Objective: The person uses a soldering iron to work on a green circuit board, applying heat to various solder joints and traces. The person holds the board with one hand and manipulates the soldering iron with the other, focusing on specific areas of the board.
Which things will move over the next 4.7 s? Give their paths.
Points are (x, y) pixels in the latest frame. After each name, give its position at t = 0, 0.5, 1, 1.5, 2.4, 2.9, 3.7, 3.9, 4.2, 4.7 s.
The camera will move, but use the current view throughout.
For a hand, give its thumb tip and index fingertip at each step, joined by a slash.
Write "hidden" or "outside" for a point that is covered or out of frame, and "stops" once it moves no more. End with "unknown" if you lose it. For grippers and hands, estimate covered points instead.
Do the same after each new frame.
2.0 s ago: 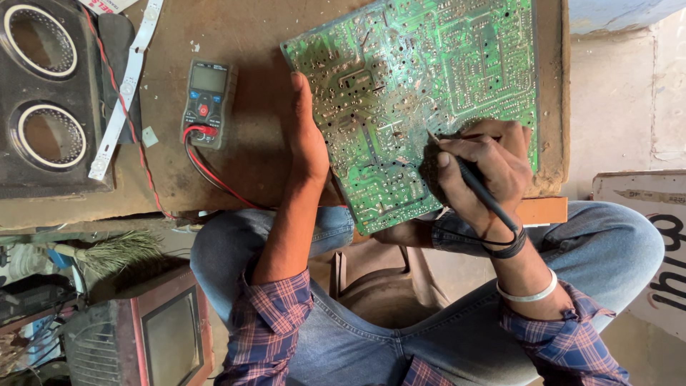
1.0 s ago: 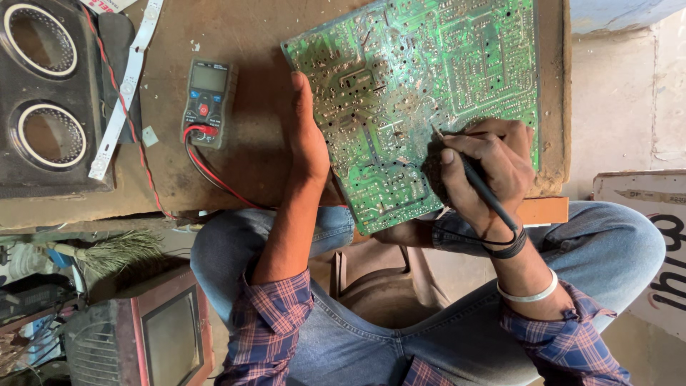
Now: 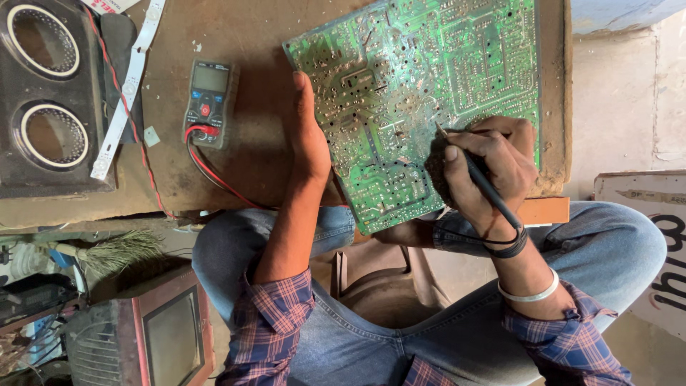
soldering iron: (478, 176) (474, 175) (470, 176) (468, 172) (460, 165) stops

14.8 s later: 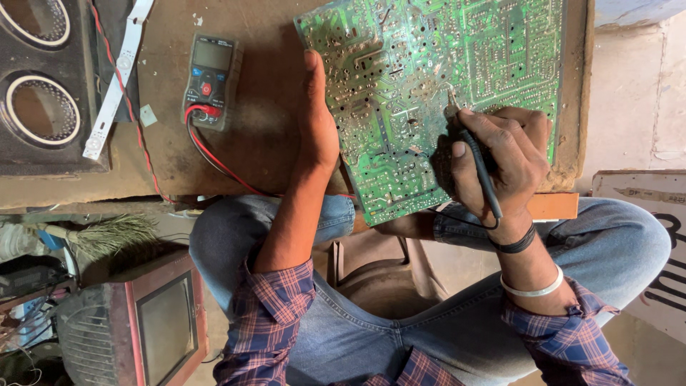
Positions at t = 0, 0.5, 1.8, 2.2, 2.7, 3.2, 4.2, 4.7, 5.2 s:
soldering iron: (476, 154) (476, 154) (470, 175) (470, 175) (468, 175) (465, 177) (470, 174) (463, 175) (464, 174)
right hand: (458, 136)/(466, 114) (459, 137)/(467, 117) (445, 148)/(446, 142) (445, 146)/(446, 140) (442, 148)/(444, 140) (440, 154)/(439, 145) (444, 145)/(444, 136) stops

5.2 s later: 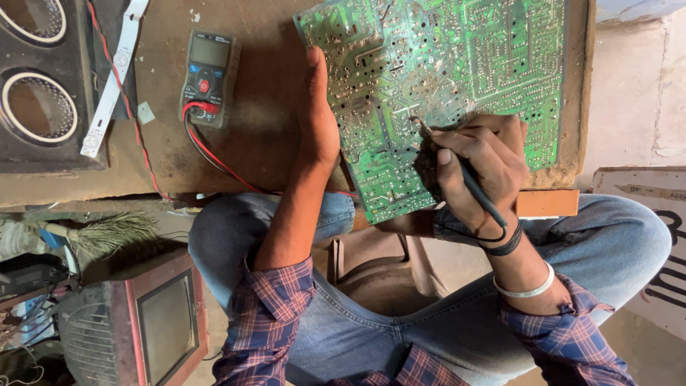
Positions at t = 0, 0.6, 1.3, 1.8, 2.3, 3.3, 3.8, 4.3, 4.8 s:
soldering iron: (463, 172) (460, 173) (458, 174) (464, 172) (457, 180) (454, 179) (458, 179) (424, 193) (429, 192)
green circuit board: (437, 77) (434, 77) (434, 79) (436, 78) (436, 78) (435, 79) (439, 78) (361, 107) (373, 103)
left hand: (314, 65)/(330, 43) (313, 68)/(323, 45) (313, 69)/(322, 45) (312, 68)/(327, 46) (315, 69)/(328, 47) (315, 71)/(326, 47) (318, 72)/(323, 48) (240, 103)/(253, 85) (251, 93)/(273, 65)
right hand: (440, 147)/(439, 136) (438, 150)/(434, 138) (435, 150)/(434, 140) (440, 146)/(439, 137) (430, 158)/(432, 146) (427, 158)/(426, 145) (430, 157)/(430, 143) (398, 176)/(395, 156) (406, 178)/(400, 158)

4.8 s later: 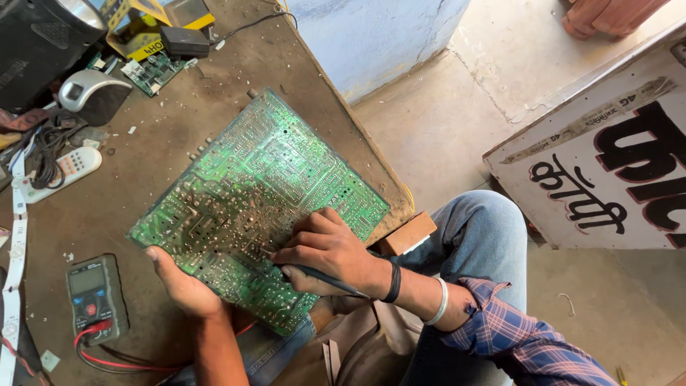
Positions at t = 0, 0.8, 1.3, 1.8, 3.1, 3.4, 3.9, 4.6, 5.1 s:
soldering iron: (313, 273) (341, 253) (333, 250) (334, 251) (337, 255) (338, 252) (357, 246) (358, 245) (338, 260)
green circuit board: (263, 211) (290, 183) (285, 182) (288, 183) (285, 182) (286, 181) (317, 173) (332, 156) (319, 158)
left hand: (148, 254)/(167, 220) (174, 203)/(197, 171) (169, 199)/(191, 170) (172, 198)/(197, 170) (170, 197)/(194, 167) (169, 195)/(193, 165) (204, 189)/(213, 168) (228, 167)/(233, 146) (218, 176)/(223, 154)
right hand: (292, 270)/(276, 259) (317, 241)/(307, 231) (311, 240)/(302, 228) (312, 241)/(303, 229) (315, 242)/(305, 236) (320, 242)/(310, 233) (332, 233)/(329, 224) (328, 230)/(331, 226) (308, 244)/(316, 243)

